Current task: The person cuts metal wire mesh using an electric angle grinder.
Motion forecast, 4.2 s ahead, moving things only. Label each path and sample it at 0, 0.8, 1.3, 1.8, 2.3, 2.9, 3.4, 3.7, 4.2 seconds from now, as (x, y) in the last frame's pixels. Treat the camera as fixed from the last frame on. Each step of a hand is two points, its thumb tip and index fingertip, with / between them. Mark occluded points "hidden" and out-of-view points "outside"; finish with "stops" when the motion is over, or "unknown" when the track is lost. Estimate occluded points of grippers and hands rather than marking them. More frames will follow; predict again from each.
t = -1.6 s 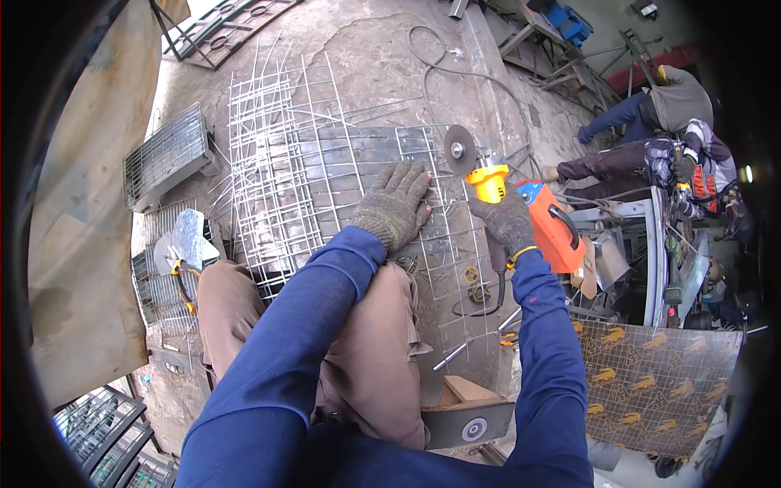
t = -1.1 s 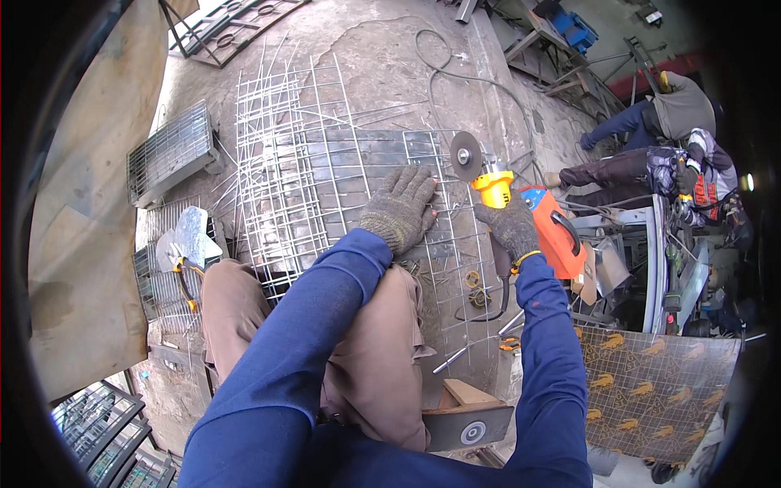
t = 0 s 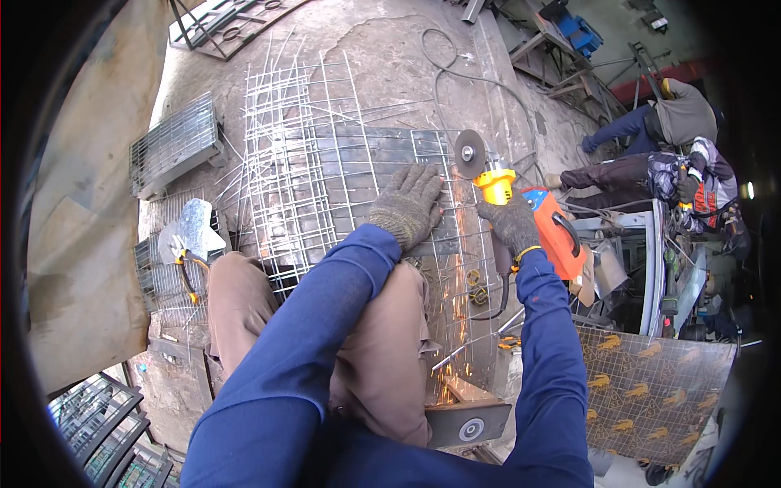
yellow angle grinder: (498, 192) (531, 223) (571, 302) (606, 353) (606, 366) (562, 367) (497, 364) (502, 362) (500, 349)
narrow wire mesh piece: (453, 239) (453, 239) (463, 257) (450, 238) (445, 223) (449, 228) (446, 217) (447, 208) (449, 207)
left hand: (440, 208)/(439, 176) (440, 209)/(440, 174) (441, 219)/(447, 181) (416, 183)/(421, 143) (412, 173)/(410, 141) (430, 233)/(429, 163) (431, 226)/(429, 167) (439, 216)/(431, 158) (434, 214)/(431, 157)
right hand: (480, 207)/(500, 198) (511, 232)/(520, 227) (553, 304)/(557, 302) (609, 345)/(605, 341) (619, 363)/(613, 353) (546, 363)/(565, 354) (478, 371)/(500, 351) (484, 366)/(506, 346) (483, 355)/(505, 337)

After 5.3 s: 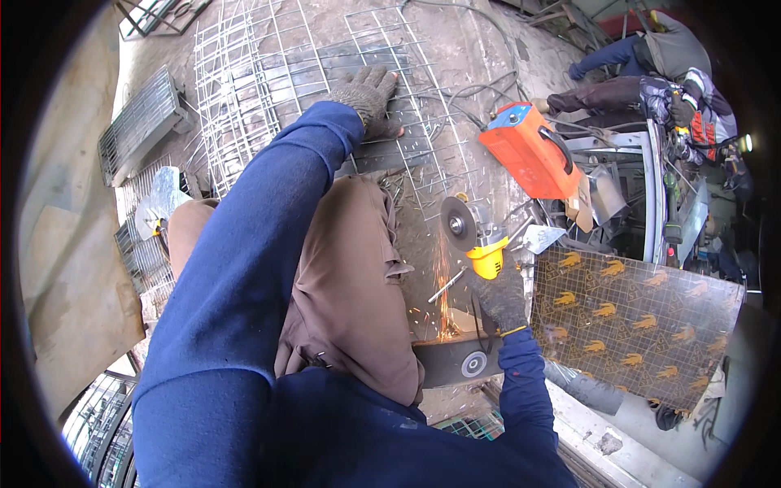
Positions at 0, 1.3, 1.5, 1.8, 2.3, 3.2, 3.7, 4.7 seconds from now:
yellow angle grinder: (487, 262) (488, 237) (488, 238) (488, 238) (487, 236) (486, 211) (488, 223) (483, 227)
left hand: (399, 129)/(391, 73) (401, 135)/(395, 75) (401, 135)/(395, 76) (401, 136)/(394, 76) (402, 136)/(395, 77) (406, 138)/(397, 80) (407, 154)/(402, 93) (406, 152)/(400, 92)
right hand: (466, 274)/(495, 248) (471, 250)/(494, 231) (471, 252)/(493, 233) (470, 254)/(493, 235) (469, 251)/(492, 233) (466, 223)/(489, 208) (470, 236)/(493, 220) (464, 242)/(488, 224)

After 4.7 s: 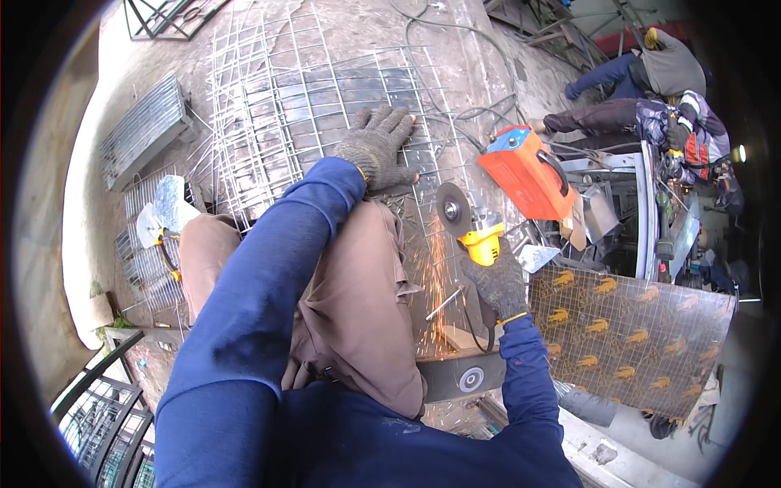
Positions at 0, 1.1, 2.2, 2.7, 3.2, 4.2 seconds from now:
narrow wire mesh piece: (430, 151) (430, 151) (436, 161) (430, 168) stops

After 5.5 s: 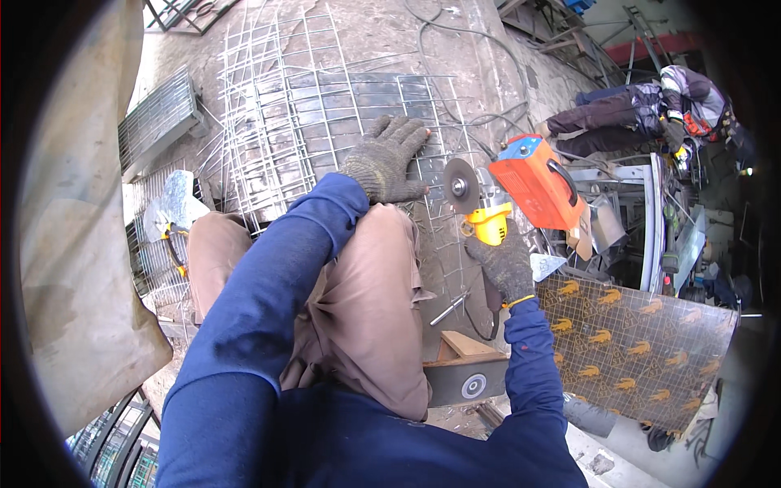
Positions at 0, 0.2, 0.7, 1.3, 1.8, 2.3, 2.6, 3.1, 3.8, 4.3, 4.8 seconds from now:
yellow angle grinder: (489, 228) (490, 226) (492, 225) (493, 223) (508, 245) (505, 256) (506, 249) (496, 260) (491, 261) (513, 251) (497, 236)
narrow wire mesh piece: (442, 181) (442, 181) (442, 181) (442, 181) (450, 195) (452, 193) (452, 191) (449, 199) (449, 199) (449, 199) (455, 205)
left hand: (424, 189)/(426, 128) (424, 189)/(426, 127) (424, 189)/(425, 127) (425, 188)/(426, 126) (425, 198)/(437, 147) (432, 172)/(436, 136) (429, 173)/(426, 124) (431, 191)/(423, 128) (431, 187)/(426, 130) (432, 188)/(428, 130) (432, 193)/(430, 136)
right hand: (473, 243)/(492, 229) (471, 240)/(492, 227) (472, 241)/(495, 227) (471, 241)/(496, 225) (489, 257)/(508, 245) (487, 270)/(505, 256) (489, 264)/(507, 249) (479, 274)/(498, 260) (473, 277)/(494, 260) (492, 258)/(510, 244) (477, 247)/(496, 237)

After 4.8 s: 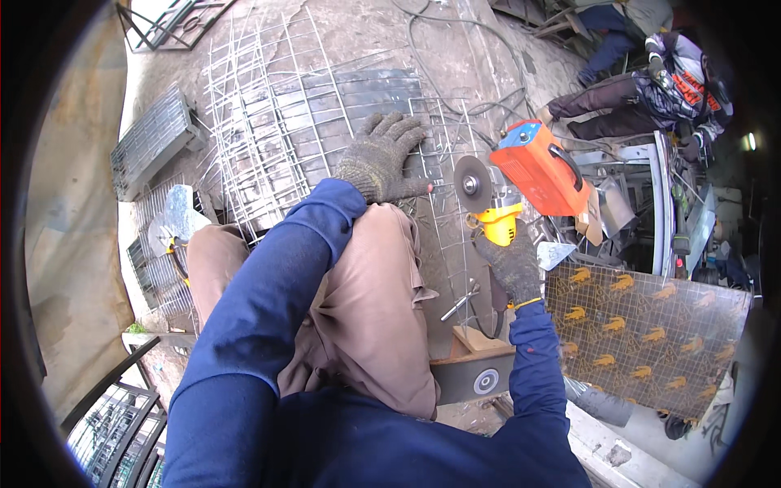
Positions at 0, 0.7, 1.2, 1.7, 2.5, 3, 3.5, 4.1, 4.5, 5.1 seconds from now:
yellow angle grinder: (499, 228) (495, 233) (496, 229) (498, 229) (501, 204) (495, 199) (493, 197) (493, 197) (493, 195) (497, 182)
right hand: (480, 240)/(499, 228) (480, 246)/(498, 234) (476, 243)/(497, 229) (477, 243)/(499, 231) (482, 218)/(503, 206) (476, 215)/(499, 198) (475, 215)/(496, 198) (473, 213)/(494, 199) (472, 211)/(495, 194) (476, 196)/(497, 185)

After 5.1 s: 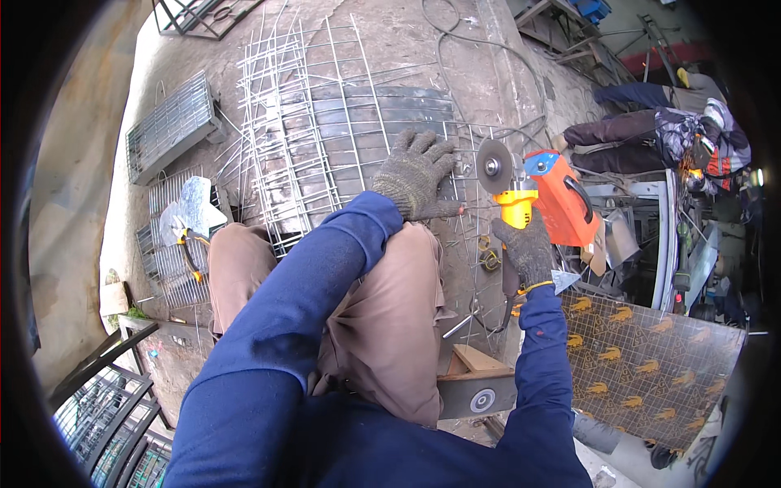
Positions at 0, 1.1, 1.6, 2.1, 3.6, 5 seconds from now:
yellow angle grinder: (516, 211) (505, 201) (506, 197) (507, 198) (573, 304) (552, 356)
narrow wire mesh piece: (471, 221) (471, 221) (471, 221) (471, 221) (450, 204) (494, 216)
left hand: (460, 213)/(450, 161) (457, 212)/(448, 159) (461, 213)/(451, 161) (460, 213)/(451, 158) (450, 205)/(450, 165) (504, 213)/(500, 202)
right hand: (496, 223)/(516, 213) (486, 219)/(508, 203) (484, 214)/(508, 202) (486, 212)/(507, 204) (569, 289)/(575, 291) (557, 346)/(556, 346)

